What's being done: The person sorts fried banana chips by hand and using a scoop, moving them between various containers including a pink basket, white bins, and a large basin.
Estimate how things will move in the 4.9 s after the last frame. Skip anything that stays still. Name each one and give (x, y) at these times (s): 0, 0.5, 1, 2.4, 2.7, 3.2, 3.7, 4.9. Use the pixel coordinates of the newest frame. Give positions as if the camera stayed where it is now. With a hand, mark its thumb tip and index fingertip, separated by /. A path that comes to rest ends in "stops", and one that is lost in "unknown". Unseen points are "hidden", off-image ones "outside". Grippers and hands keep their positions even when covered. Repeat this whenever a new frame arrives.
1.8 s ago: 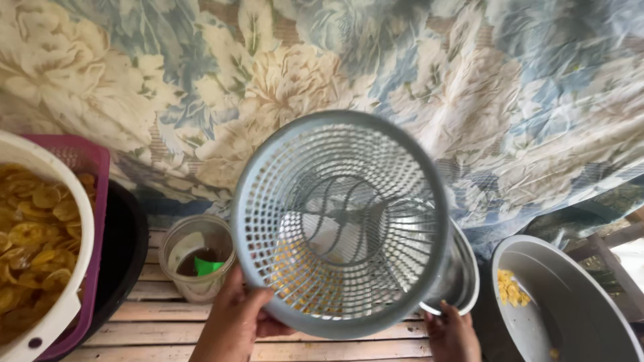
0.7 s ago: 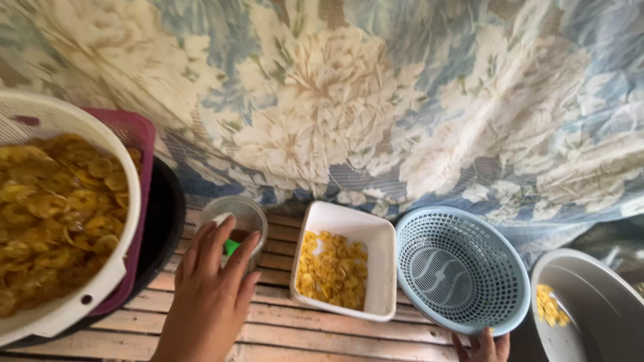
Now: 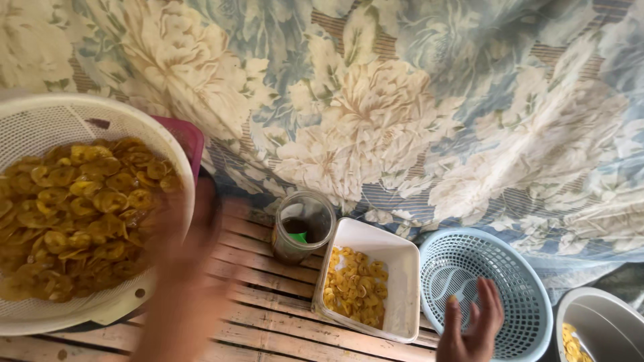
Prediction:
clear plastic jar: (303, 226) (303, 226) (303, 226) (303, 226) (303, 226) (303, 226) (303, 226) (298, 250)
white round colander of banana chips: (80, 211) (66, 210) outside outside stops
pink rectangular basket of banana chips: (187, 146) (187, 146) (135, 227) (155, 232) (143, 249) (152, 252) stops
black round basin: (204, 216) (200, 215) (140, 309) (145, 340) (139, 352) stops
left hand: (262, 269)/(267, 221) (19, 281)/outside outside (19, 307)/(10, 299) (30, 303)/(20, 284) (49, 315)/(42, 290) (42, 309)/(33, 296) (287, 214)/(289, 211)
right hand: (452, 301)/(483, 282) (190, 236)/(209, 210) (218, 257)/(240, 215) (230, 241)/(248, 230) (216, 261)/(229, 249) (214, 271)/(225, 261) (211, 279)/(221, 262) (306, 248)/(300, 238)

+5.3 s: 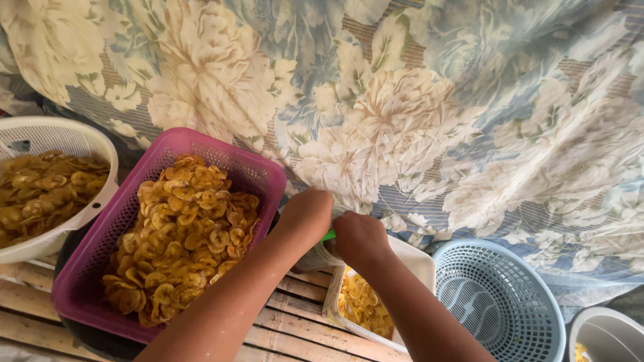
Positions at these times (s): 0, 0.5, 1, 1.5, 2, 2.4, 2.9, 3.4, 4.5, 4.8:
clear plastic jar: (320, 249) (333, 248) (341, 240) (341, 239) (333, 249) (329, 257) (339, 238) (339, 233) (343, 218) (343, 218)
green plastic scoop: (328, 236) (346, 245) (424, 257) (431, 290) (341, 242) (339, 253) (398, 241) (416, 295) (349, 230) (349, 230)
white square tub of banana chips: (377, 292) (377, 292) (377, 292) (377, 292) (377, 292) (377, 292) (377, 292) (377, 292) (392, 290) (404, 279)
left hand: (322, 209)/(322, 209) (335, 206)/(333, 208) (344, 201)/(344, 200) (345, 207)/(341, 206) (345, 208)/(341, 209) (341, 209)/(334, 210) (341, 199)/(338, 197) (328, 196)/(327, 195) (349, 285)/(345, 271) (357, 277)/(352, 256)
right hand: (333, 245)/(341, 242) (372, 237)/(367, 248) (470, 280)/(461, 287) (458, 328)/(455, 311) (349, 242)/(350, 239) (352, 233)/(351, 237) (444, 250)/(436, 254) (443, 326)/(435, 309) (430, 329)/(444, 304) (449, 321)/(467, 292)

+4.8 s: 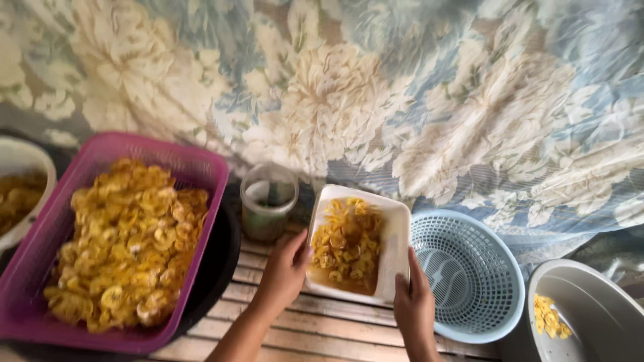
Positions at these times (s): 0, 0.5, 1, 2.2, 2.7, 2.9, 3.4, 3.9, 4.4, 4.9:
left hand: (312, 248)/(308, 230) (308, 253)/(313, 254) (296, 251)/(299, 246) (305, 244)/(311, 240) (302, 243)/(304, 235) (302, 241)/(303, 233) (301, 246)/(304, 242) (299, 248)/(300, 238) (293, 243)/(291, 236) (301, 253)/(300, 239)
right hand: (404, 280)/(419, 251) (406, 292)/(413, 258) (397, 294)/(403, 261) (405, 290)/(413, 263) (407, 285)/(413, 255) (403, 287)/(409, 258) (401, 286)/(407, 257) (399, 285)/(407, 254) (399, 283)/(406, 250) (404, 289)/(410, 257)

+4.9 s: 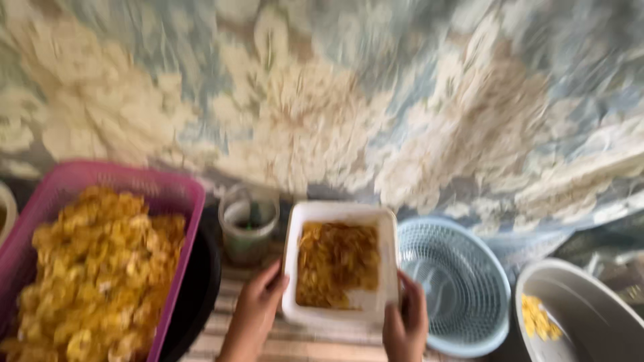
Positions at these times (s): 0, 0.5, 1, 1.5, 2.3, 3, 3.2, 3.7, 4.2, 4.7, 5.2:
white square tub of banana chips: (340, 264) (340, 281) (342, 286) (347, 269) (339, 269) (346, 261) (345, 262) (346, 258) (347, 249) stops
left hand: (288, 276)/(287, 260) (286, 288)/(283, 275) (289, 295)/(288, 278) (295, 285)/(288, 270) (293, 273)/(292, 264) (293, 271)/(292, 259) (292, 271)/(287, 258) (294, 263)/(292, 246) (295, 258)/(293, 246) (296, 255)/(293, 243) (297, 254)/(299, 241)
right hand: (393, 305)/(397, 272) (385, 290)/(386, 262) (388, 294)/(392, 265) (393, 301)/(401, 271) (393, 303)/(394, 275) (389, 297)/(394, 267) (389, 291)/(397, 264) (390, 288)/(398, 258) (394, 279)/(397, 250) (392, 277)/(395, 251) (390, 278)/(392, 253)

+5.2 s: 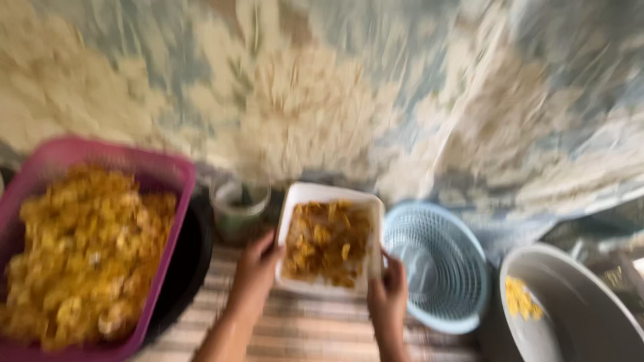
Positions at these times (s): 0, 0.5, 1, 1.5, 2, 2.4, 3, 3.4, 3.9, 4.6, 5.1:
white square tub of banana chips: (330, 239) (329, 247) (325, 244) (324, 257) (323, 256) (329, 266) (324, 260) (324, 261) (320, 253) (318, 252) (315, 246)
left hand: (283, 248)/(285, 235) (285, 255)/(288, 245) (277, 248)/(281, 237) (277, 263)/(279, 256) (275, 261)/(281, 252) (275, 271)/(272, 259) (272, 264)/(275, 257) (272, 269)/(268, 258) (267, 262)/(264, 251) (264, 251)/(261, 239) (266, 255)/(268, 246)
right hand: (376, 272)/(379, 247) (376, 283)/(381, 257) (372, 282)/(377, 257) (375, 293)/(378, 266) (375, 290)/(379, 267) (373, 287)/(381, 263) (374, 296)/(378, 271) (371, 288)/(373, 261) (366, 280)/(369, 254) (362, 270)/(367, 247) (359, 273)/(363, 248)

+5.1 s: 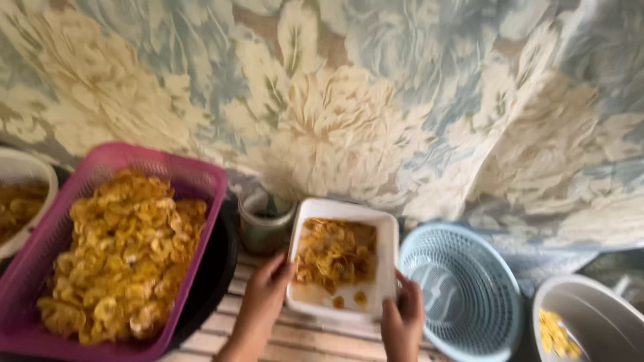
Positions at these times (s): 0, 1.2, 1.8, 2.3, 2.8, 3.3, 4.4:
white square tub of banana chips: (343, 259) (346, 265) (345, 264) (349, 272) (351, 279) (354, 282) (356, 273)
left hand: (293, 265)/(295, 255) (293, 272)/(288, 261) (293, 268)/(298, 265) (293, 282)/(297, 274) (299, 284)/(299, 270) (305, 285)/(301, 271) (301, 280)/(301, 264)
right hand: (387, 292)/(392, 266) (393, 292)/(399, 267) (395, 315)/(401, 289) (398, 320)/(405, 292) (402, 328)/(410, 299) (405, 327)/(412, 298) (397, 304)/(403, 276)

